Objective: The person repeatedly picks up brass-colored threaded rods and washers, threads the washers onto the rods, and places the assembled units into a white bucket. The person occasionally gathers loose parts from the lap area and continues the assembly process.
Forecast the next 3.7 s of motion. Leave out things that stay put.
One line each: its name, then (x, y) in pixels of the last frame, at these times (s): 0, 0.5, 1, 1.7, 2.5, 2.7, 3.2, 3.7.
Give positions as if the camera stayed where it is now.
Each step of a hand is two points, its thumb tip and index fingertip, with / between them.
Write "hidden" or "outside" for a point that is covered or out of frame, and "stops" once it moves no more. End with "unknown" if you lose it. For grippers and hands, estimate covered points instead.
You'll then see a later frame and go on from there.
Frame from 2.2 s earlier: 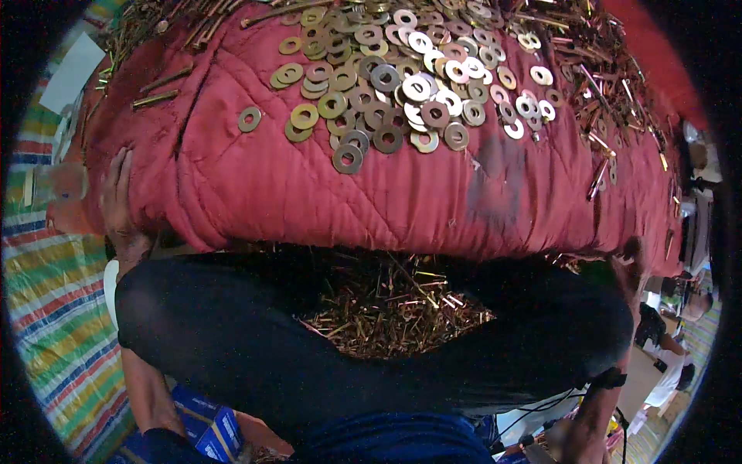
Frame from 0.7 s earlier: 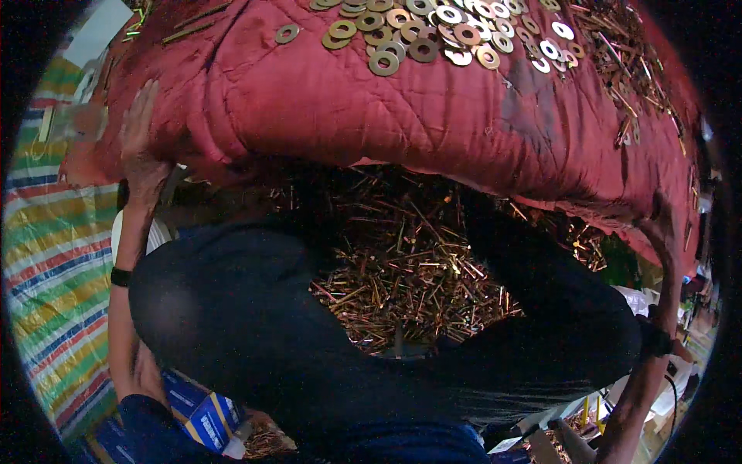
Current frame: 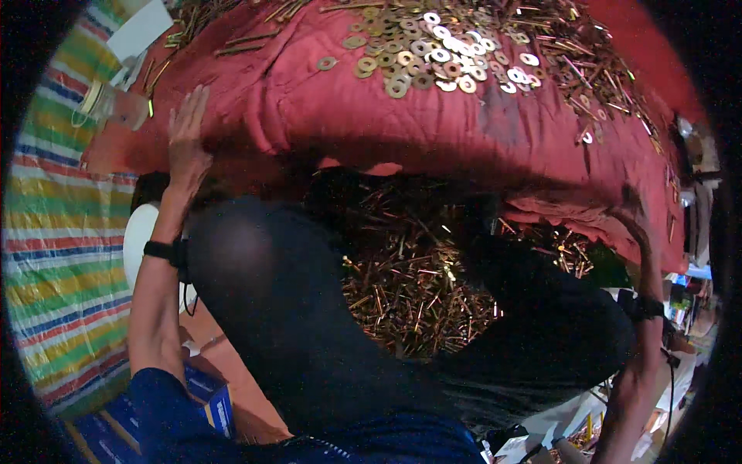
white plastic bucket: (140, 246) (140, 246) (140, 246) (140, 246) (175, 257) (168, 260) (193, 278) (185, 278)
left hand: (201, 135)/(206, 86) (203, 142)/(205, 88) (211, 137)/(210, 88) (186, 189)/(177, 164) (199, 257)/(190, 251) (207, 260)/(189, 250) (266, 287)/(249, 270) (248, 261)/(236, 248)

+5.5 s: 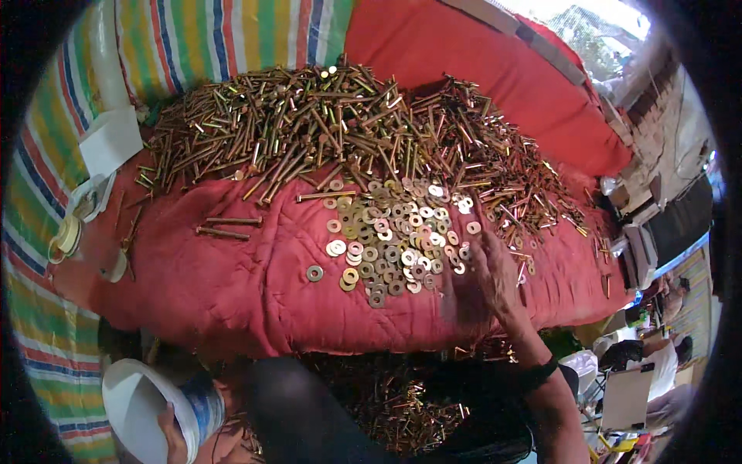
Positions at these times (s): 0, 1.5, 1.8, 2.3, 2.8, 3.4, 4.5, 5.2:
white plastic bucket: (160, 409) (162, 403) (164, 400) (161, 404) (161, 412) (162, 413) (168, 426) (218, 437)
pile of brass washers: (392, 238) (383, 239) (376, 236) (382, 239) (378, 242) (375, 243) (368, 242) (368, 242)
left hand: (183, 412)/(173, 405) (195, 388)/(187, 381) (196, 384)/(188, 377) (193, 393)/(187, 386) (195, 415)/(189, 407) (195, 415)/(190, 408) (220, 422)/(216, 416) (261, 413)/(250, 405)
right hand: (474, 246)/(481, 231) (445, 225)/(447, 207) (424, 237)/(425, 217) (478, 238)/(479, 225) (442, 237)/(442, 212) (433, 216)/(430, 199) (436, 241)/(438, 214) (405, 290)/(394, 282)

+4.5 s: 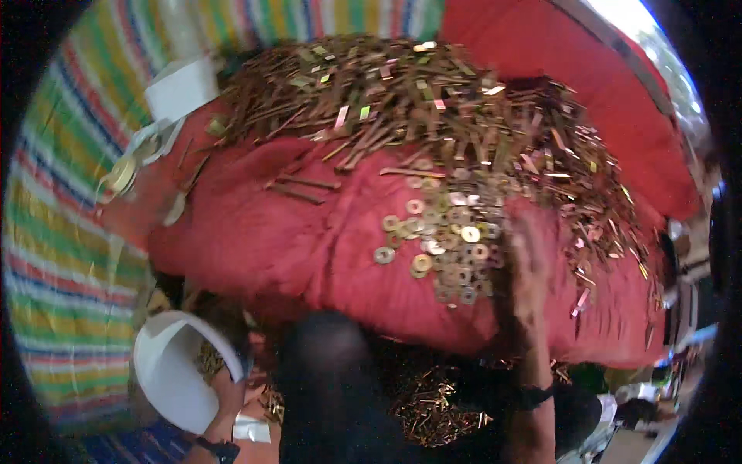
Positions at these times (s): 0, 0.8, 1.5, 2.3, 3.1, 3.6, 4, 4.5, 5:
white plastic bucket: (191, 369) (232, 389) (218, 390) (185, 357) (179, 349) (180, 355) (186, 367) (187, 361) (187, 361)
left hand: (245, 375)/(243, 368) (289, 374)/(280, 364) (266, 371)/(271, 365) (220, 362)/(225, 361) (221, 387)/(217, 379) (222, 391)/(220, 387) (235, 416)/(230, 408) (215, 365)/(215, 351) (229, 370)/(228, 364)
right hand: (514, 245)/(520, 216) (479, 292)/(468, 280) (376, 358)/(370, 351) (466, 282)/(463, 272) (446, 283)/(442, 269) (446, 278)/(445, 257) (441, 272)/(440, 264) (438, 277)/(437, 271) (470, 288)/(469, 276)

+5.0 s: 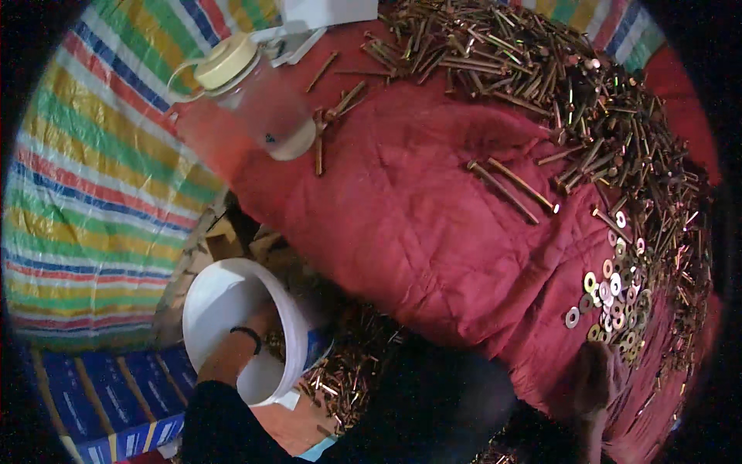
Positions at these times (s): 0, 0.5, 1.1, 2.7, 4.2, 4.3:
handful of brass nuts: hidden hidden hidden (651, 332) (649, 349) (649, 349)
left hand: (279, 325)/(279, 317) (273, 364)/(274, 359) (272, 327)/(279, 326) (663, 331)/(666, 326) (279, 311)/(284, 307) (279, 307)/(286, 303)
right hand: (590, 358)/(595, 347) (583, 364)/(589, 344) (570, 345)/(577, 343) (647, 379)/(652, 361) (649, 375)/(657, 367) (649, 375)/(657, 368)

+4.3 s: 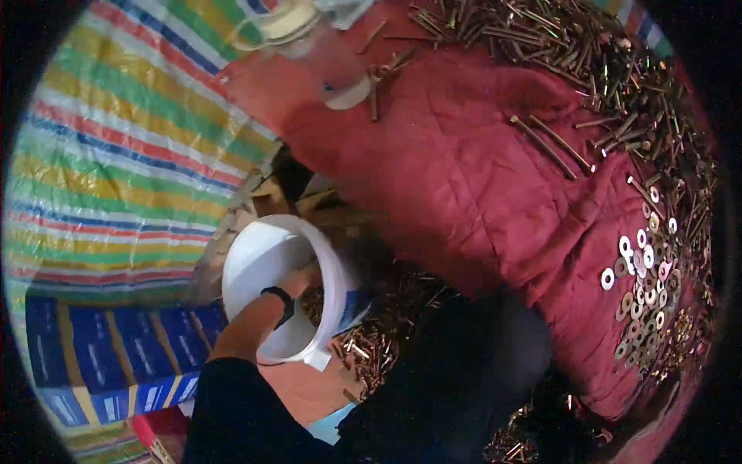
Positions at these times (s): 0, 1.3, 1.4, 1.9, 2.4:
handful of brass nuts: hidden hidden hidden (260, 271) (607, 309)
left hand: (321, 266)/(328, 263) (318, 282)/(316, 283) (313, 282)/(311, 283) (255, 259)/(258, 252) (630, 293)/(619, 277)

